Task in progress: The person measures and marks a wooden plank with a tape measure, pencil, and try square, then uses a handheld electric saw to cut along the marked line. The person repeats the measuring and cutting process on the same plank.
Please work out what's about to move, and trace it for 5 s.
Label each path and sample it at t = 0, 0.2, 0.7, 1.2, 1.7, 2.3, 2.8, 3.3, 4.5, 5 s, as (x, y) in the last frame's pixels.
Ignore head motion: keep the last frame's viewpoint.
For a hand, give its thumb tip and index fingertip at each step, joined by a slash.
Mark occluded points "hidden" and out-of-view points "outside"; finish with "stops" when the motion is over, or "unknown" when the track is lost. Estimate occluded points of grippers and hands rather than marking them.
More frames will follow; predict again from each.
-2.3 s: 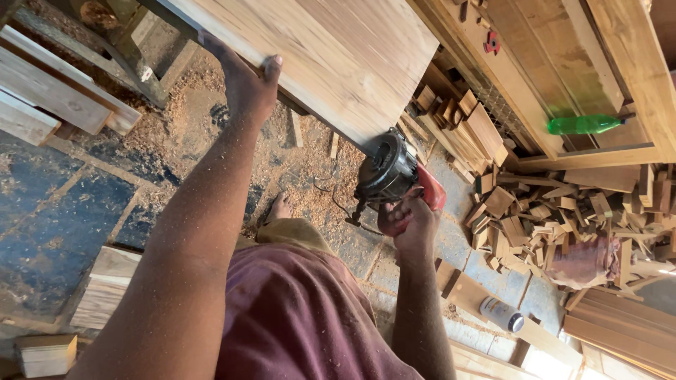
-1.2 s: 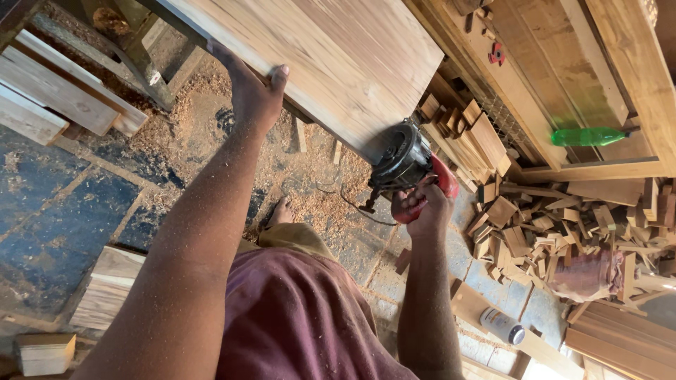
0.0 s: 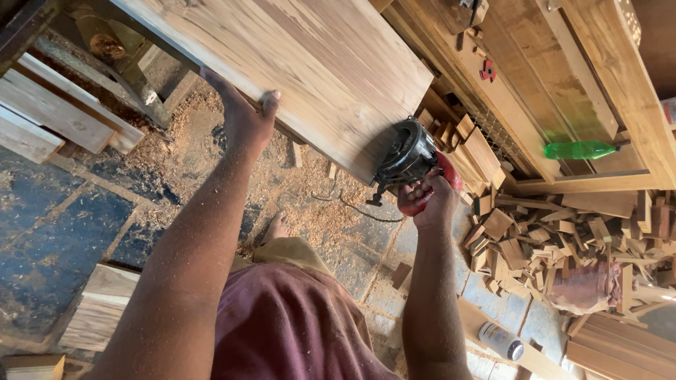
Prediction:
red and black handheld electric saw: (412, 163) (413, 158) (416, 156) (418, 155) (417, 153) (422, 144) (425, 138) (431, 128) (441, 104) (444, 97)
wide wooden plank: (296, 61) (295, 60) (295, 62) (297, 64) (296, 62) (295, 63) (291, 60) (289, 56) (283, 50) (283, 51)
right hand: (430, 179)/(431, 166) (431, 174)/(433, 166) (434, 170)/(436, 162) (436, 168)/(439, 161) (436, 166)/(438, 160) (441, 159)/(441, 147) (445, 151)/(447, 146) (450, 139)/(453, 136) (463, 116)/(464, 113) (466, 109)/(467, 109)

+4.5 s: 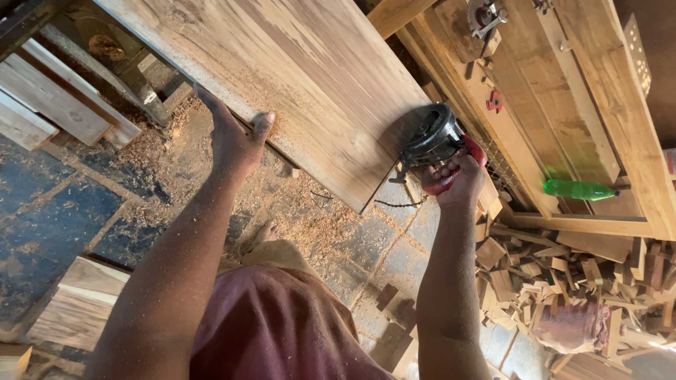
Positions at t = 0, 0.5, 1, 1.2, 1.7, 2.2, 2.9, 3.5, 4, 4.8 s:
red and black handheld electric saw: (437, 142) (441, 136) (447, 129) (448, 125) (462, 119) (459, 297) (473, 276) (433, 216) (407, 184) (418, 178)
wide wooden plank: (280, 74) (280, 74) (281, 73) (280, 73) (284, 70) (277, 66) (240, 87) (239, 77) (227, 50) (234, 63)
left hand: (274, 114)/(193, 88) (273, 114)/(192, 89) (272, 114)/(193, 91) (272, 113)/(191, 89) (267, 113)/(189, 91) (322, 173)/(314, 181) (291, 211)/(279, 218) (277, 99)/(264, 61) (275, 87)/(260, 46) (277, 89)/(259, 48)
right hand: (458, 158)/(459, 155) (462, 151)/(463, 151) (467, 141)/(468, 143) (470, 135)/(470, 137) (485, 127)/(487, 118) (484, 300)/(473, 291) (498, 289)/(492, 282) (442, 231)/(443, 222) (415, 200)/(419, 191) (423, 192)/(426, 181)

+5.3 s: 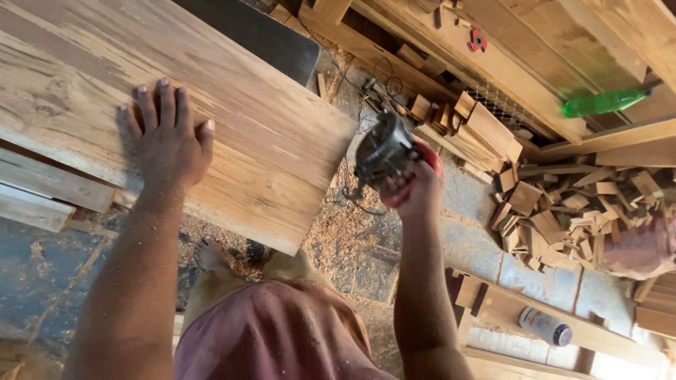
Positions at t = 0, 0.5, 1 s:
red and black handheld electric saw: (391, 155) (450, 254) (401, 132)
wide wooden plank: (158, 111) (155, 101) (53, 164)
left hand: (206, 120)/(177, 85) (244, 223)/(255, 226) (162, 302)/(150, 313)
right hand: (412, 166)/(414, 146) (476, 251)/(477, 254) (445, 135)/(434, 127)

